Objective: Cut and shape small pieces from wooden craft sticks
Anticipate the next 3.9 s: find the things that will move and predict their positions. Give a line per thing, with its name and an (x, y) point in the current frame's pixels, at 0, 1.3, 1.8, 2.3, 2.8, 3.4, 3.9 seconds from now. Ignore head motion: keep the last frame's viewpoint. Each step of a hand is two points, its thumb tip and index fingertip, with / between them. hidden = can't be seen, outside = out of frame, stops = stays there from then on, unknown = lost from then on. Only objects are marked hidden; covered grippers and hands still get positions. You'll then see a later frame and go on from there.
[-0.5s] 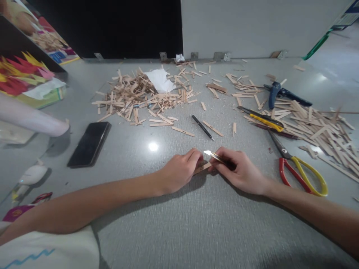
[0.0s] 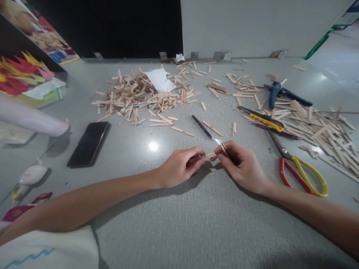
wooden craft stick: (207, 156) (200, 144) (202, 147) (201, 147) (201, 147) (199, 140) (203, 143)
gold-handled craft knife: (225, 150) (212, 158) (213, 165) (212, 166) (214, 163) (222, 153) (217, 159)
left hand: (204, 160)/(204, 163) (198, 151)/(195, 160) (197, 157)/(194, 163) (196, 154)/(194, 163) (197, 151)/(193, 163) (195, 148)/(193, 159) (198, 148)/(197, 159)
right hand: (214, 154)/(215, 156) (214, 164)/(202, 157) (215, 169)/(201, 166) (211, 166)/(199, 162) (213, 164)/(202, 159) (222, 155)/(210, 148) (220, 162)/(206, 152)

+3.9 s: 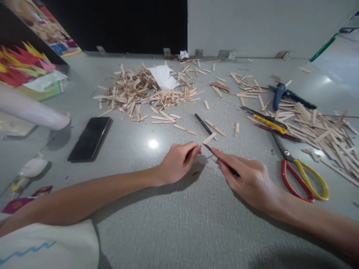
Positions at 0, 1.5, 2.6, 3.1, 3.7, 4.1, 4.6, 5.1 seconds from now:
wooden craft stick: (205, 142) (204, 147) (201, 143) (202, 142) (213, 140) (214, 142) (212, 149) (209, 149)
gold-handled craft knife: (219, 158) (212, 163) (215, 162) (217, 161) (234, 154) (234, 156) stops
left hand: (201, 147)/(198, 158) (197, 149)/(193, 160) (214, 152)/(209, 161) (212, 152)/(207, 159) (210, 144)/(208, 151) (205, 145)/(207, 153) (206, 150)/(205, 161) (213, 149)/(205, 160)
right hand: (222, 162)/(208, 151) (209, 163)/(198, 160) (219, 166)/(207, 156) (219, 164)/(209, 153) (241, 158)/(222, 149) (240, 160)/(221, 150) (243, 165)/(218, 153) (242, 161)/(215, 152)

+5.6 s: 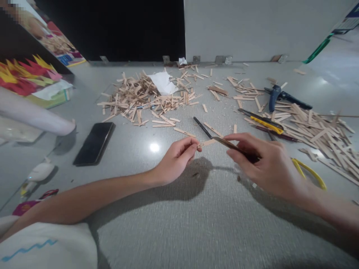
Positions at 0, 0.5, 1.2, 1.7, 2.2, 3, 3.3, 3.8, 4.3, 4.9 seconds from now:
wooden craft stick: (205, 143) (208, 153) (208, 155) (208, 155) (207, 157) (209, 156) (210, 156) (205, 153) (200, 140) (211, 144)
gold-handled craft knife: (233, 147) (233, 155) (232, 152) (232, 152) (230, 159) (228, 152) (231, 149) (222, 155) (223, 152) (226, 158)
left hand: (204, 144)/(199, 154) (200, 152)/(207, 153) (204, 159)/(201, 161) (207, 161)/(206, 155) (206, 158)/(201, 161) (206, 160)/(204, 164) (205, 160)/(205, 162) (212, 156)/(207, 161) (209, 149)/(203, 150) (212, 159)/(210, 167)
right hand: (228, 150)/(220, 144) (220, 155)/(215, 157) (220, 154)/(215, 155) (220, 155)/(215, 155) (219, 157)/(211, 158) (218, 153)/(213, 154) (219, 150)/(218, 153) (212, 156)/(223, 167) (220, 154)/(214, 158) (224, 158)/(216, 163)

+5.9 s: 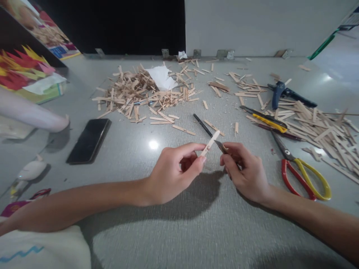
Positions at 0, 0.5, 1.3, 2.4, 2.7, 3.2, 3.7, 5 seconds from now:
wooden craft stick: (209, 145) (209, 149) (203, 155) (212, 156) (213, 156) (214, 157) (214, 157) (207, 148)
gold-handled craft knife: (227, 152) (226, 146) (219, 149) stops
left hand: (205, 157)/(210, 155) (205, 153)/(204, 163) (212, 161)/(212, 165) (212, 178)/(220, 161) (213, 179)/(221, 167) (212, 180)/(224, 158) (213, 180)/(223, 167) (208, 163)/(213, 160)
right hand: (224, 155)/(219, 151) (225, 151)/(221, 143) (212, 172)/(211, 183) (217, 165)/(213, 161) (215, 166)/(210, 162) (217, 168)/(211, 160) (216, 169)/(209, 161) (216, 156)/(233, 143)

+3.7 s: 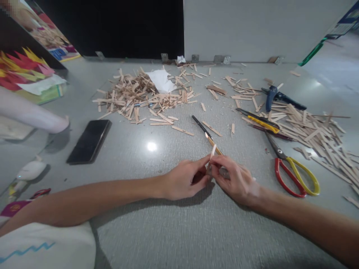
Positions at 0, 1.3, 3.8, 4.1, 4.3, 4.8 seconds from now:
wooden craft stick: (211, 156) (204, 148) (204, 149) (204, 149) (204, 148) (199, 145)
left hand: (211, 178)/(220, 166) (206, 162)/(211, 159) (205, 162)/(211, 156) (205, 162)/(209, 156) (205, 162)/(208, 156) (206, 157)/(202, 153)
right hand: (213, 167)/(207, 159) (214, 154)/(229, 143) unknown

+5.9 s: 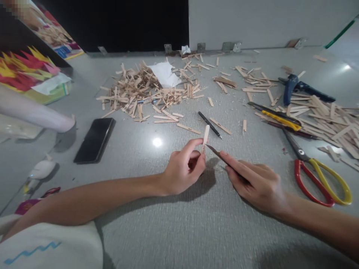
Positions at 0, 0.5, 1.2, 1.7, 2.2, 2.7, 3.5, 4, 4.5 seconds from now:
wooden craft stick: (205, 140) (206, 141) (206, 145) (206, 144) (206, 135) (210, 135) (225, 149) (227, 159) (224, 155)
gold-handled craft knife: (223, 159) (220, 158) (219, 163) (222, 165) (224, 158) (228, 156) (243, 162) (255, 167) (255, 168)
left hand: (205, 155)/(207, 146) (204, 155)/(207, 150) (202, 156)/(207, 152) (204, 156)/(207, 152) (215, 146)/(205, 148) (214, 147)/(209, 155) (228, 158)/(217, 170) (230, 163)/(219, 178) (219, 158)/(215, 171)
right hand: (230, 166)/(218, 151) (231, 168)/(216, 152) (235, 175)/(216, 160) (227, 169)/(211, 155) (226, 165)/(214, 151) (235, 164)/(218, 148) unknown

